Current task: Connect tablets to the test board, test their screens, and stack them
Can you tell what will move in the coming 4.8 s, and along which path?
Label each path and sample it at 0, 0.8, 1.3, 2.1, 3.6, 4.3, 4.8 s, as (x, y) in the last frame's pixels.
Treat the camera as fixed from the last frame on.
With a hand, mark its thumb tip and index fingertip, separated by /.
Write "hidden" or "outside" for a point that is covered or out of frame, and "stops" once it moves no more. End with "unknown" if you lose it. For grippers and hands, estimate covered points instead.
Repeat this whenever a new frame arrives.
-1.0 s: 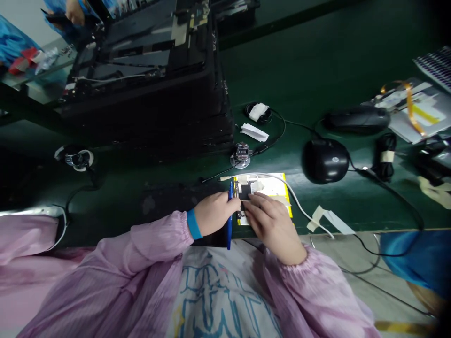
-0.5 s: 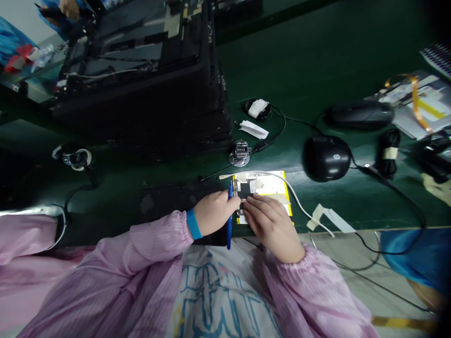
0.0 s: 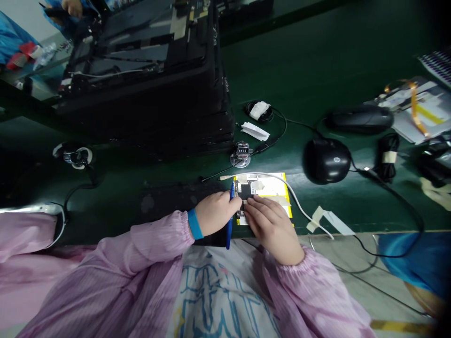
blue pen: (230, 215) (231, 222) (134, 197) (125, 206) (121, 214) (126, 210) (126, 211)
black tablet screen: (180, 205) (180, 205) (180, 205) (170, 223) (167, 230) (174, 222) (174, 221)
clear protective film: hidden hidden hidden hidden hidden (131, 255) (151, 250)
left hand: (233, 205)/(232, 208) (233, 209)/(232, 213) (139, 186)/(137, 183) (132, 195)/(129, 196) (123, 199)/(126, 199) (127, 196)/(128, 196) (132, 198)/(126, 201)
right hand: (246, 214)/(241, 205) (246, 214)/(239, 203) (241, 211)/(240, 199) (220, 212)/(235, 184) (139, 193)/(142, 192) (142, 274)/(130, 283) unknown

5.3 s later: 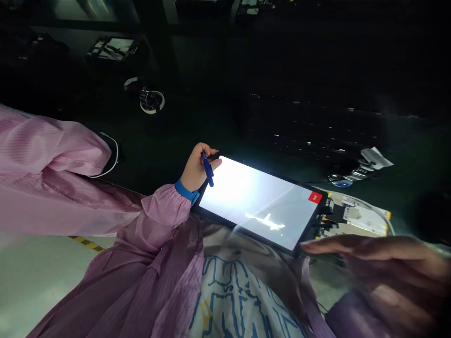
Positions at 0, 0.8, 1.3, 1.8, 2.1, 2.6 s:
blue pen: (207, 169) (203, 164) (203, 164) (204, 166) (200, 164) hidden
black tablet screen: (258, 204) (257, 202) (258, 200) (256, 206) (249, 204) hidden
clear protective film: (282, 230) (333, 204) (314, 208) (299, 211) hidden hidden
left hand: (222, 163)/(210, 157) (221, 156)/(209, 154) (221, 157)/(209, 154) (223, 157)/(209, 157) (218, 153)/(208, 157) unknown
right hand: (362, 273)/(347, 252) outside/(395, 169) unknown

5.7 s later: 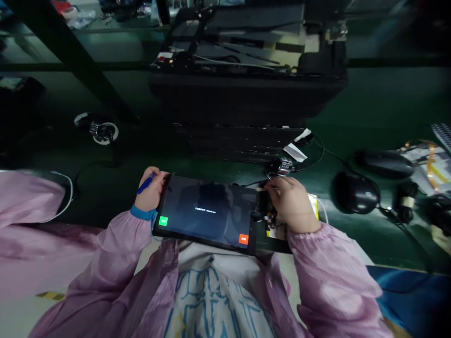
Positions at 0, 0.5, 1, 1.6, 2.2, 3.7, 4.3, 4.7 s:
blue pen: (146, 184) (148, 185) (149, 185) (155, 188) (154, 187) (146, 185) (139, 181) (145, 182)
white USB cable: (323, 207) (328, 208) (325, 209) (329, 207) (327, 207) (363, 197) stops
black USB cable: (271, 177) (271, 177) (271, 177) (271, 177) (271, 177) (271, 177) (283, 176) (289, 185)
right hand: (265, 187)/(264, 190) (279, 194)/(278, 196) (273, 218)/(271, 221) (271, 217)/(267, 221) (264, 222)/(260, 217) (284, 200)/(277, 198) (268, 194)/(267, 192) (274, 206)/(270, 207)

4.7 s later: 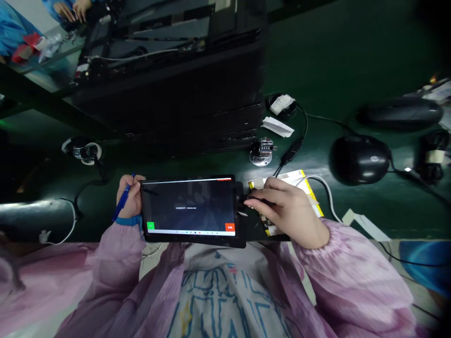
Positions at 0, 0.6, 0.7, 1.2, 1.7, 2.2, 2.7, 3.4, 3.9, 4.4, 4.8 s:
blue pen: (123, 199) (123, 199) (122, 200) (123, 199) (123, 201) (124, 201) (126, 202) (128, 203) (131, 203) (134, 201) (136, 201)
black tablet screen: (190, 209) (190, 210) (190, 211) (189, 210) (190, 211) (190, 210) (191, 211) (191, 217) (191, 217) (187, 219) (186, 222)
black USB cable: (280, 167) (270, 160) (270, 161) (270, 162) (268, 162) (268, 162) (266, 163) (262, 169) (263, 166) stops
left hand: (142, 184)/(131, 184) (143, 183)/(132, 183) (143, 183)/(132, 183) (143, 182)/(131, 184) (142, 183)/(132, 184) (142, 182)/(131, 184) (143, 183)/(133, 185) (143, 188)/(136, 189) (144, 188)/(138, 189) (144, 190)/(139, 192) (144, 193)/(139, 194)
right hand: (246, 202)/(248, 200) (244, 214)/(243, 209) (243, 214)/(242, 210) (241, 214)/(237, 214) (242, 215)/(242, 215) (241, 215)/(241, 216) (238, 214)/(242, 217) (237, 220)/(236, 217) (241, 218)/(242, 217) unknown

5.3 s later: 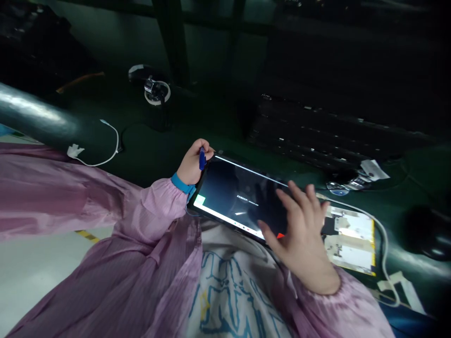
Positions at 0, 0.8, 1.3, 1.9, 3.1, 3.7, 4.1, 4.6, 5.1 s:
right hand: (260, 220)/(272, 192) (203, 237)/(200, 204) (263, 225)/(304, 190) unknown

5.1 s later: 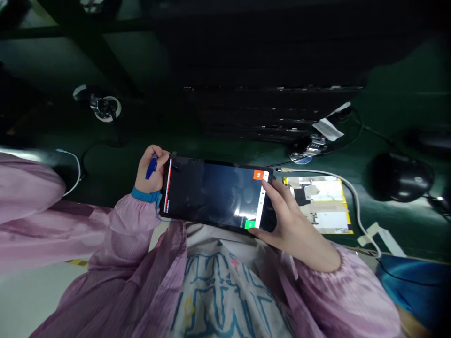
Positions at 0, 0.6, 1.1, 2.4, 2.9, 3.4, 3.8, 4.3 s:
black tablet screen: (217, 195) (213, 191) (212, 191) (214, 195) (219, 204) (216, 202) (212, 192) (212, 192)
right hand: (251, 225)/(261, 181) (298, 199)/(321, 175) (301, 195)/(310, 177) (289, 215)/(290, 202) unknown

